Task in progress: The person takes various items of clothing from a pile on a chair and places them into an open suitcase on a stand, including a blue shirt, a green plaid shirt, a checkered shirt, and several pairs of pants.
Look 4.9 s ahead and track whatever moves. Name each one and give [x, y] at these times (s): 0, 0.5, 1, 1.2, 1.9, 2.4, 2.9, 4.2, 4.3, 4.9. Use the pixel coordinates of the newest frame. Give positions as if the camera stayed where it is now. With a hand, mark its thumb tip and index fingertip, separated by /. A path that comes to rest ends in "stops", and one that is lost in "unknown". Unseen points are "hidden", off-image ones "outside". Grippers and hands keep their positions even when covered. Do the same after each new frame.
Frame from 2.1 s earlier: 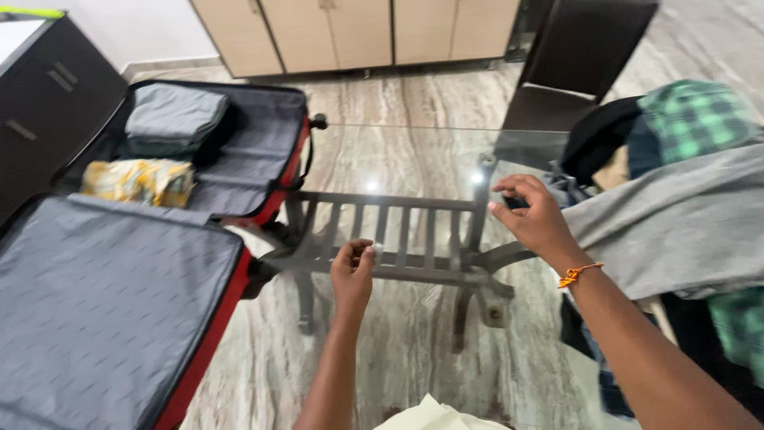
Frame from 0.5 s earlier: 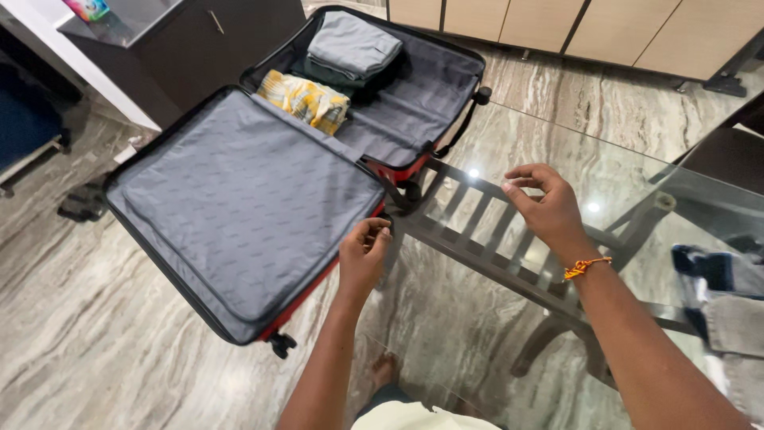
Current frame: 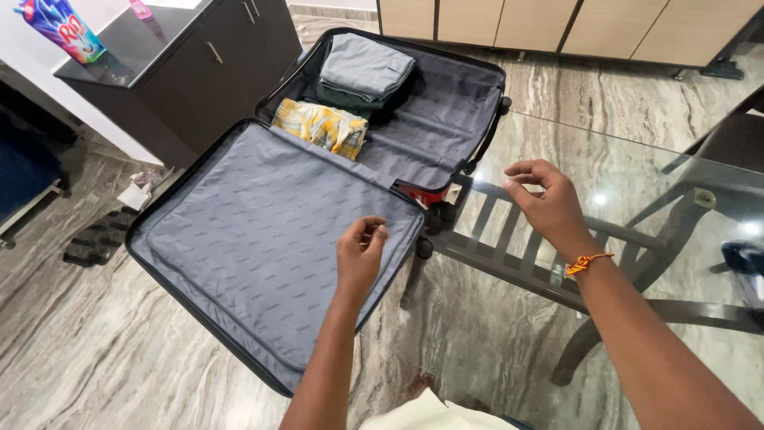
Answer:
yellow and grey plaid shirt: [321, 127] [321, 127] [321, 127] [321, 127] [310, 129] [309, 105] [330, 131] [331, 84] [347, 71] [453, 101]
left hand: [382, 227]/[383, 223] [367, 219]/[368, 215] [340, 180]/[340, 177] [335, 157]/[333, 152] [347, 154]/[333, 151] [324, 105]/[325, 99] [373, 163]/[368, 150] [333, 72]/[353, 61] [330, 60]/[358, 45] [437, 105]/[400, 14]
right hand: [508, 184]/[507, 175] [478, 159]/[478, 151] [412, 116]/[412, 110] [385, 103]/[385, 96] [400, 119]/[399, 115] [414, 119]/[414, 114] [443, 149]/[445, 144] [417, 164]/[418, 143] [419, 166]/[425, 135] [498, 112]/[503, 104]

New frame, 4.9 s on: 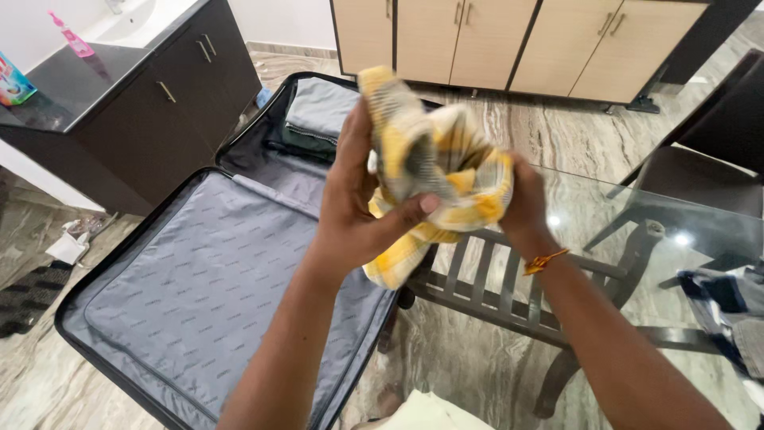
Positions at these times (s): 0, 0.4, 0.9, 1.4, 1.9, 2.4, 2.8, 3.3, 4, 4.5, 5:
yellow and grey plaid shirt: [436, 173] [478, 225] [530, 257] [703, 427] outside outside outside outside outside outside outside
left hand: [433, 208]/[383, 105] [471, 289]/[463, 246] [471, 213]/[438, 189] [593, 283]/[622, 247] [614, 247]/[586, 225] [667, 286]/[690, 236] [649, 243]/[674, 220] [695, 256]/[697, 249] outside outside outside
right hand: [479, 176]/[483, 168] [529, 161]/[563, 154] [649, 263]/[653, 218] outside outside outside outside outside outside outside outside

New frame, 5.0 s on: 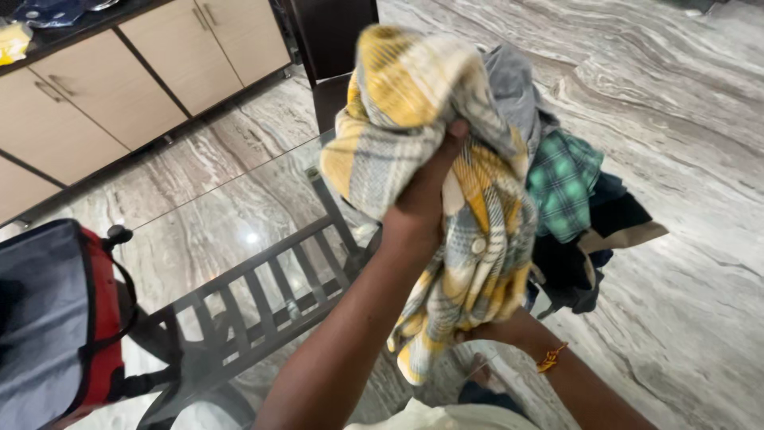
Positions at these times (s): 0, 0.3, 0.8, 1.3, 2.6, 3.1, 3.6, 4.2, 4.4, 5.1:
yellow and grey plaid shirt: [460, 197] [543, 151] [583, 120] [502, 158] [502, 164] [494, 131] stops
left hand: [456, 127]/[442, 100] outside outside [468, 9]/[421, 39] [503, 77]/[480, 54] [410, 185]/[392, 170] [293, 250]/[271, 241] [177, 315]/[153, 307] [156, 332]/[131, 324] [101, 400]/[65, 399]
right hand: [459, 344]/[448, 298] [542, 263]/[529, 228] [645, 213]/[601, 189] [589, 175]/[606, 134] [575, 175]/[580, 143] [534, 130]/[536, 111] [389, 183]/[383, 168] [275, 243]/[272, 226] [257, 257]/[255, 239] [203, 293]/[192, 276]

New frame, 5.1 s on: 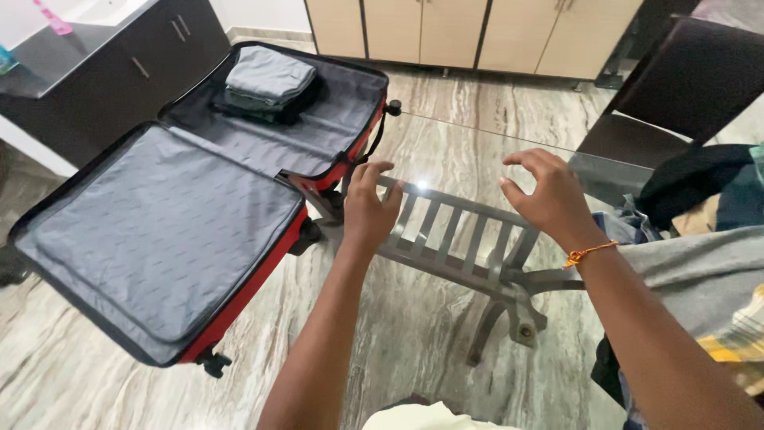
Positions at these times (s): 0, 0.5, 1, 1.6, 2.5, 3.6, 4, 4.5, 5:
light grey pants: [270, 74] [270, 74] [270, 74] [270, 74] [270, 74] [270, 74] [273, 69] [273, 99] [271, 115]
left hand: [399, 184]/[389, 166] [349, 188]/[335, 173] [284, 162]/[274, 150] [265, 164]/[260, 145] [258, 150]/[255, 142] [283, 105]/[280, 83] [282, 96]/[283, 97] [284, 111]/[281, 111] [245, 79]/[252, 80]
right hand: [502, 181]/[507, 165] [450, 176]/[453, 159] [372, 149]/[376, 141] [341, 147]/[345, 133] [313, 118]/[316, 106] [265, 54]/[267, 42] [276, 75]/[281, 61] [293, 96]/[299, 83] [314, 121]/[312, 132]

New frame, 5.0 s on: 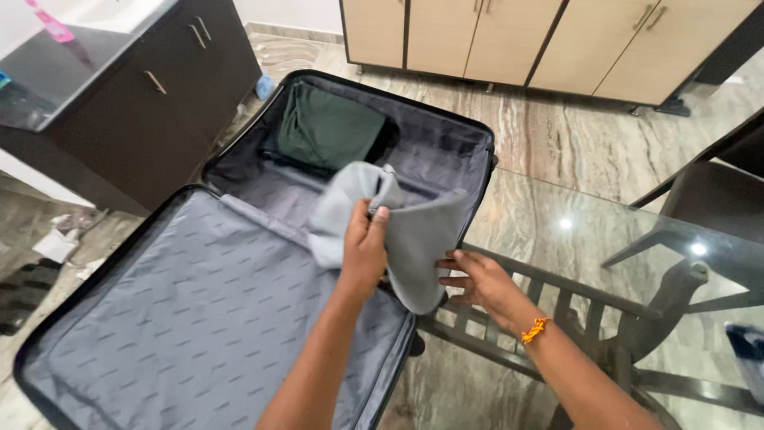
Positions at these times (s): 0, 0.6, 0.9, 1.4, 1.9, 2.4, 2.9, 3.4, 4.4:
light grey pants: [388, 233] [488, 367] [510, 349] [532, 391] outside outside outside outside outside
left hand: [383, 211]/[385, 206] outside [500, 418]/[459, 361] outside/[532, 419] outside outside/[495, 414] [595, 422]/[618, 388] [638, 416]/[655, 384] outside
right hand: [459, 253]/[444, 257] [524, 341]/[493, 335] [527, 401]/[508, 363] outside outside outside unknown

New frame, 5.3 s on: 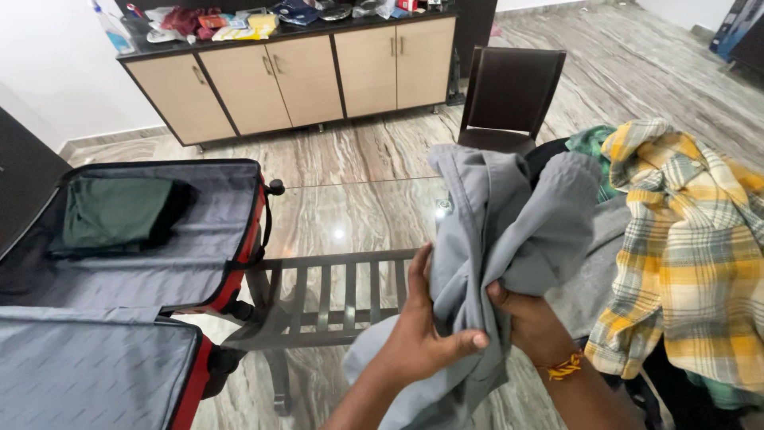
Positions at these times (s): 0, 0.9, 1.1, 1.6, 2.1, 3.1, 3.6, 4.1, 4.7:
light grey pants: [489, 257] [568, 268] [607, 283] [761, 292] [713, 275] outside [719, 204] [718, 216] [698, 222]
left hand: [488, 346]/[428, 245] [463, 366]/[463, 330] [481, 378]/[492, 341] [570, 345]/[560, 286] [677, 222]/[653, 197] outside [638, 127]/[621, 104] [737, 198]/[705, 150] [691, 202]/[667, 165]
right hand: [495, 282]/[479, 263] [600, 282]/[585, 256] [672, 282]/[639, 253] outside outside/[695, 350] outside outside [720, 290]/[758, 254] [692, 292]/[728, 258]

